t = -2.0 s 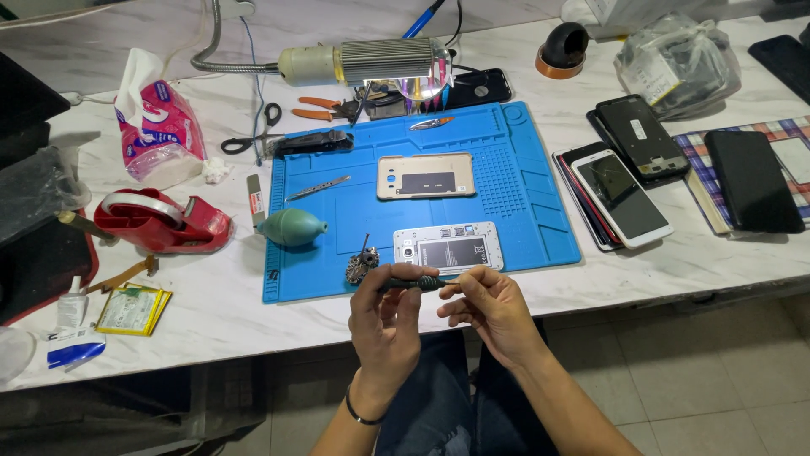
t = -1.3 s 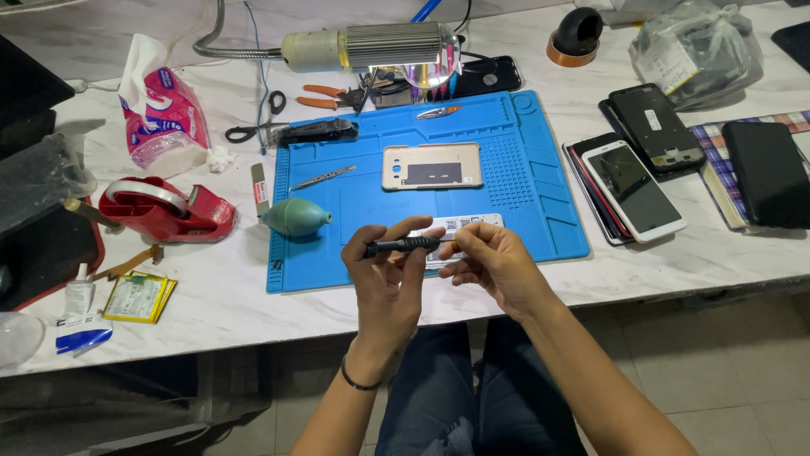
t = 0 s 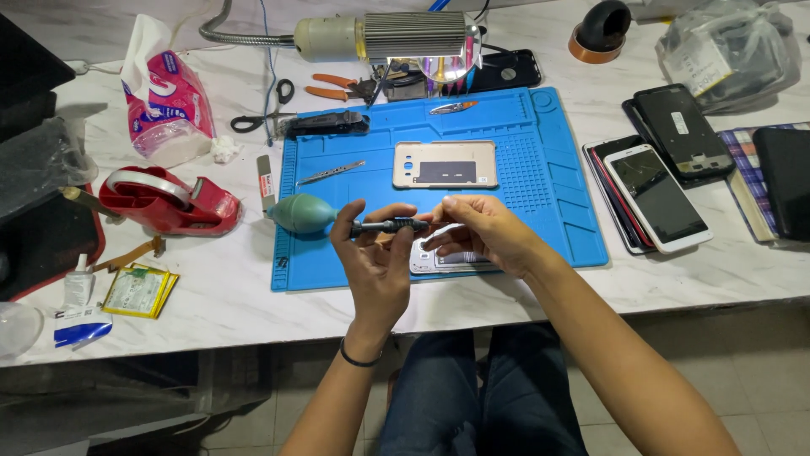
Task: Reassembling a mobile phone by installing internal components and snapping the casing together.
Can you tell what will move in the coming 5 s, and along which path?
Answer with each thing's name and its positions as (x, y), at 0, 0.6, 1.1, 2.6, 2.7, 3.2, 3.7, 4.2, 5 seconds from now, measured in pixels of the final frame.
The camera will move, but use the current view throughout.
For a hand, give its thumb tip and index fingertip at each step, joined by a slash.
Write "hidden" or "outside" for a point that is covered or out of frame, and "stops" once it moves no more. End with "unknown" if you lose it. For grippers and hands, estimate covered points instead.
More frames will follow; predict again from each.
black precision screwdriver: (391, 225) (387, 223) (398, 224) (420, 210) (417, 209) (412, 212) stops
left hand: (403, 232)/(357, 201) (405, 228)/(371, 201) (416, 228)/(389, 200) (441, 218)/(435, 182) (435, 209)/(425, 177) (434, 218)/(421, 184) (435, 215)/(419, 180) (434, 219)/(422, 182) (418, 216)/(413, 188)
right hand: (443, 199)/(432, 224) (506, 209)/(496, 212) (506, 209)/(497, 214) (501, 216)/(496, 219) (498, 220)/(493, 222) (482, 245)/(481, 248) stops

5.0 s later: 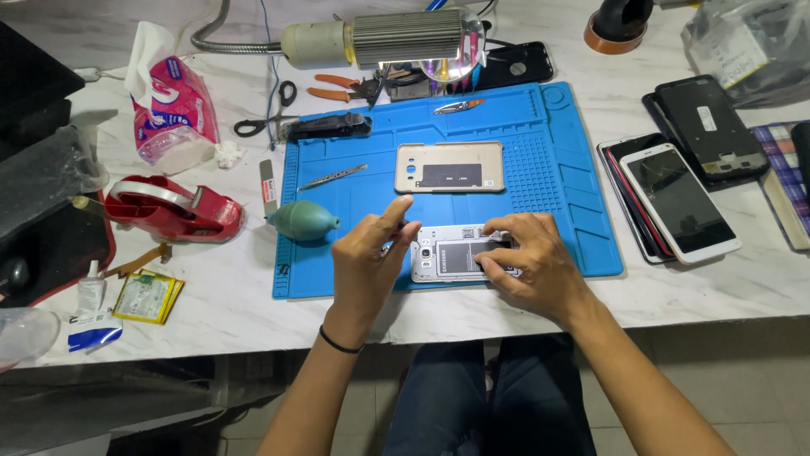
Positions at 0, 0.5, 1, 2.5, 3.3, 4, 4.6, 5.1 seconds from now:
black precision screwdriver: (404, 225) (412, 226) (415, 231) (409, 226) (403, 225) (347, 239) (349, 244) (322, 251)
magnet covered in screws: hidden hidden hidden hidden hidden (374, 271) (374, 271) (276, 316)
left hand: (415, 227)/(409, 199) (433, 228)/(421, 199) (433, 235)/(430, 202) (429, 230)/(412, 196) (415, 227)/(411, 199) (345, 232)/(344, 197) (393, 279)/(378, 235) (289, 329)/(270, 277)
right hand: (483, 258)/(484, 264) (483, 259)/(484, 265) (483, 260)/(483, 264) (482, 259)/(484, 264) (481, 258)/(485, 264) (483, 259)/(480, 257) (485, 258)/(479, 256) (509, 241)/(497, 239)

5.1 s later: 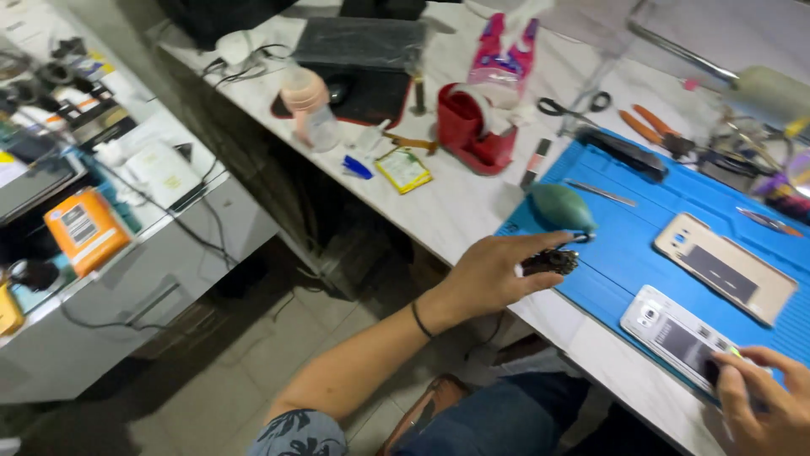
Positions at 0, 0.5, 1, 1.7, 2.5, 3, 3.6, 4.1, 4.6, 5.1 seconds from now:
black precision screwdriver: (563, 241) (536, 228) stops
Samsung phone body with battery: (683, 341) (683, 341) (683, 341) (683, 341) (683, 341) (683, 341) (657, 324) (662, 322) (689, 311) (679, 321)
magnet covered in screws: (551, 262) (70, 176) (21, 148) hidden hidden hidden hidden hidden hidden hidden
left hand: (555, 279)/(565, 232) (92, 180)/(64, 171) (41, 154)/(18, 144) (36, 159)/(38, 154) unknown
right hand: (732, 369)/(718, 358) (591, 330)/(597, 324) (382, 212)/(386, 208) (394, 209)/(398, 202) (399, 208)/(405, 198) (443, 284)/(426, 273) (647, 356)/(693, 312) (655, 365)/(696, 314) (668, 349)/(717, 315) (699, 332)/(711, 311)

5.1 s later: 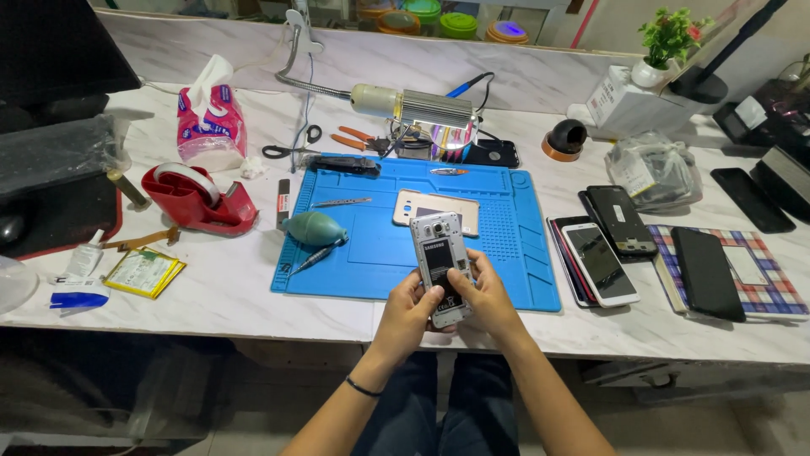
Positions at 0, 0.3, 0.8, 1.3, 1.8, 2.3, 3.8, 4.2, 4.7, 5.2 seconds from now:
Samsung phone body with battery: (443, 267) (487, 254) (513, 245) (512, 243) (512, 243) (517, 242) (523, 243) (522, 242) (522, 243) (522, 249)
gold phone back cover: (437, 210) (437, 210) (441, 214) (437, 214) (439, 213) (444, 210) (438, 232) (438, 232) (441, 236) (443, 238)
gold protective phone case: (437, 210) (437, 210) (442, 213) (438, 213) (441, 212) (448, 208) (447, 185) (443, 204) (454, 190) (454, 190)
left hand: (443, 285)/(447, 273) (476, 268)/(471, 276) (413, 213)/(418, 206) (408, 227)/(419, 199) (411, 233)/(420, 198) (417, 208)/(427, 186) (401, 183)/(421, 169) (400, 191)/(425, 165) (416, 253)/(415, 237) (417, 256)/(427, 230)
right hand: (445, 270)/(450, 250) (480, 251)/(474, 236) (513, 243)/(503, 228) (510, 241)/(499, 225) (510, 242)/(501, 227) (514, 241)/(505, 225) (523, 242)/(513, 229) stops

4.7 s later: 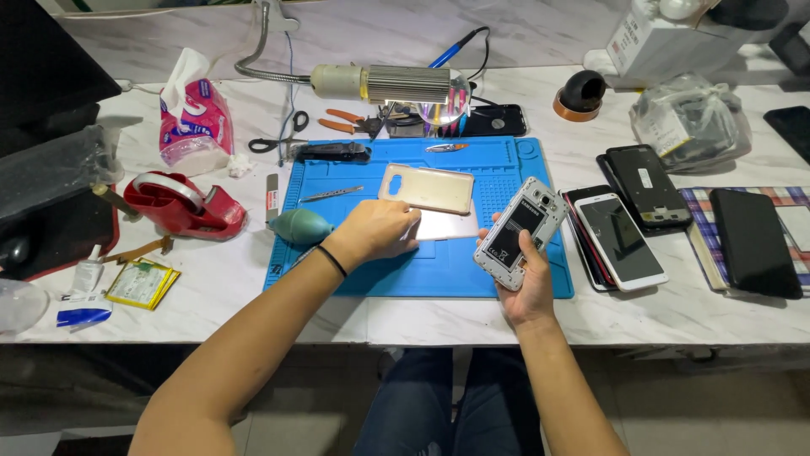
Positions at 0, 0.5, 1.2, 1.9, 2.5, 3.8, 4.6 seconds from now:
Samsung phone body with battery: (520, 233) (521, 238) (522, 237) (524, 237) (520, 238) (508, 242) (491, 218)
gold phone back cover: (437, 225) (438, 228) (436, 222) (403, 250) (397, 264) (395, 233) (421, 182)
left hand: (412, 245)/(411, 227) (413, 249)/(423, 219) (418, 249)/(418, 205) (375, 258)/(375, 253) (376, 279)/(383, 239) (407, 266)/(409, 242) (433, 239)/(410, 191)
right hand: (524, 229)/(513, 213) (525, 232)/(514, 215) (524, 231)/(513, 216) (529, 231)/(517, 216) (524, 232)/(512, 216) (504, 247)/(499, 220) (513, 215)/(483, 199)

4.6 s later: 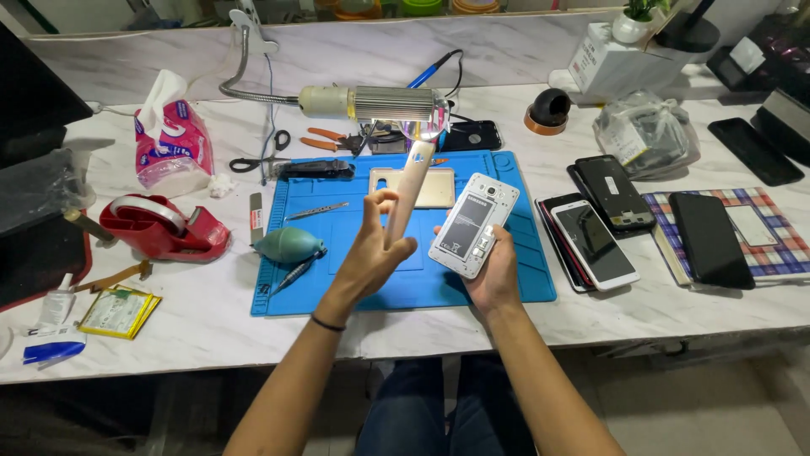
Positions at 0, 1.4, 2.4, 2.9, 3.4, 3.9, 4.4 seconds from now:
Samsung phone body with battery: (473, 225) (476, 231) (474, 239) (471, 233) (470, 235) (440, 252) (432, 257)
gold phone back cover: (409, 193) (401, 198) (466, 228) (468, 228) (468, 232) (440, 252) (432, 257)
left hand: (422, 246)/(396, 201) (376, 216)/(408, 206) (471, 270)/(455, 223) (477, 268)/(458, 222) (461, 255)/(459, 225) (419, 201)/(433, 202) (447, 208)/(446, 217)
right hand: (494, 221)/(465, 208) (494, 231)/(473, 207) (497, 226)/(466, 216) (480, 232)/(461, 218) (480, 227)/(466, 212) (452, 238)/(435, 218) (449, 249)/(425, 231)

